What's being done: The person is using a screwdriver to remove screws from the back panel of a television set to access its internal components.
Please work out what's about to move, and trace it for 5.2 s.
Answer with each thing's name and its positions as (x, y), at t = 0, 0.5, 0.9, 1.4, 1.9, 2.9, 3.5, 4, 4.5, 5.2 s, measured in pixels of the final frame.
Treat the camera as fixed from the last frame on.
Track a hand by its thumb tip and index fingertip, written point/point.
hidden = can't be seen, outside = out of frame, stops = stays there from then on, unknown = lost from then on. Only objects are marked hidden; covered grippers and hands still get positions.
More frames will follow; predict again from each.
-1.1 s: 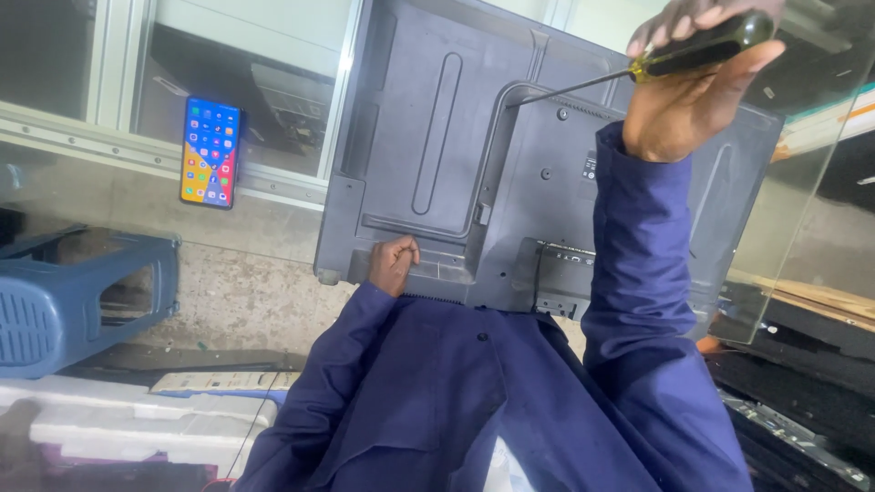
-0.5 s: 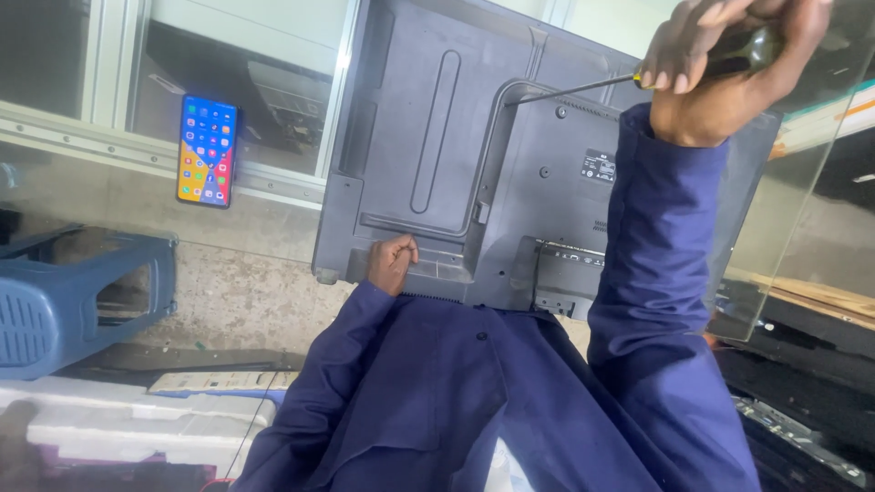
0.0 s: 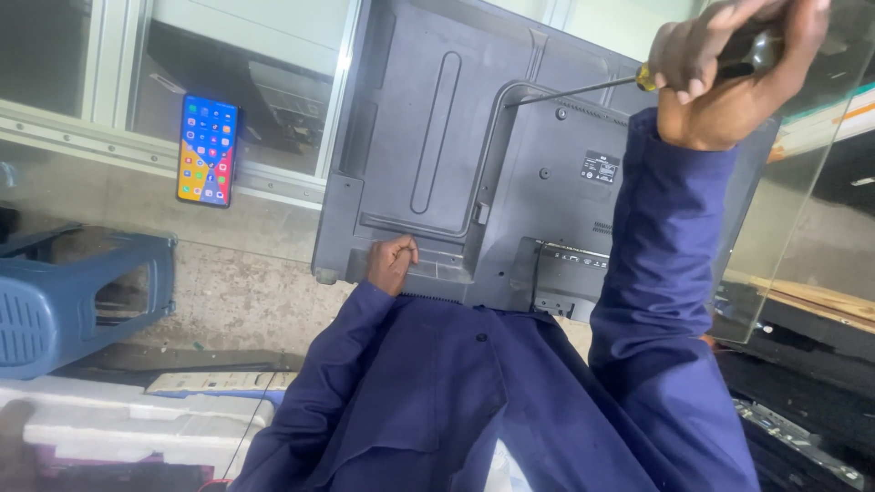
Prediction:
long screwdriver with black and yellow handle: (647, 78) (640, 70) (633, 49) (632, 52) (661, 57) (678, 284) (703, 355) (729, 426) (759, 472) (760, 467)
handful of small black screws: hidden hidden hidden hidden hidden hidden (477, 268) (469, 312) hidden hidden
left hand: (403, 255)/(413, 266) (403, 256)/(413, 265) (403, 256)/(414, 267) (404, 256)/(413, 267) (403, 256)/(413, 265) (458, 225)/(449, 250) (471, 251)/(497, 232) (471, 315)/(484, 280) (481, 331)/(483, 289) (445, 316)/(450, 316)
right hand: (814, 5)/(708, 25) (806, 51)/outside (600, 14)/(615, 60) (580, 76)/(572, 96) (596, 70)/(590, 86) (651, 276)/(637, 271) (717, 358)/(703, 352) (762, 444)/(759, 447) (762, 457)/(745, 449) (769, 461)/(771, 454)

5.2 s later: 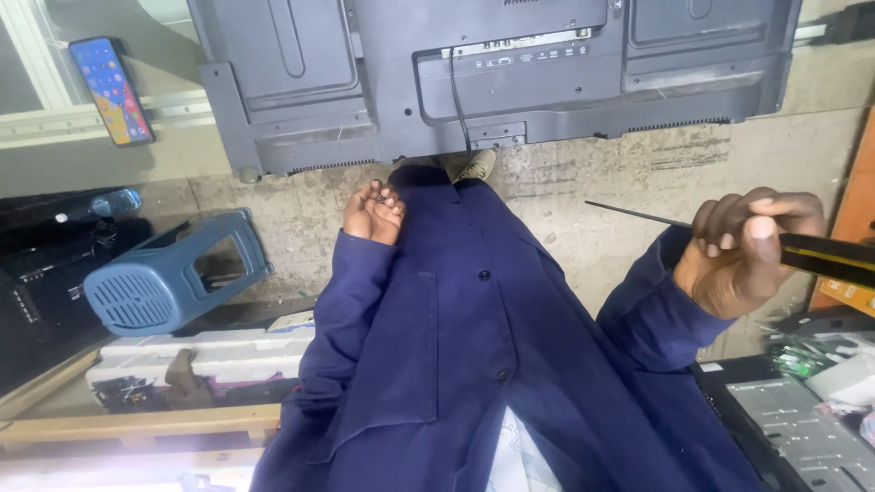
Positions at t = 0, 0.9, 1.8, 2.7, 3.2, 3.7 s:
long screwdriver with black and yellow handle: (738, 236) (442, 228) outside outside outside outside
left hand: (369, 187)/(376, 185) (161, 181)/(164, 156) (163, 176)/(146, 142) (155, 169)/(144, 144) (161, 166)/(153, 143) (135, 161)/(122, 152)
right hand: (749, 222)/(759, 212) (486, 303)/(484, 275) (8, 78)/(15, 52) outside outside outside/(31, 178)

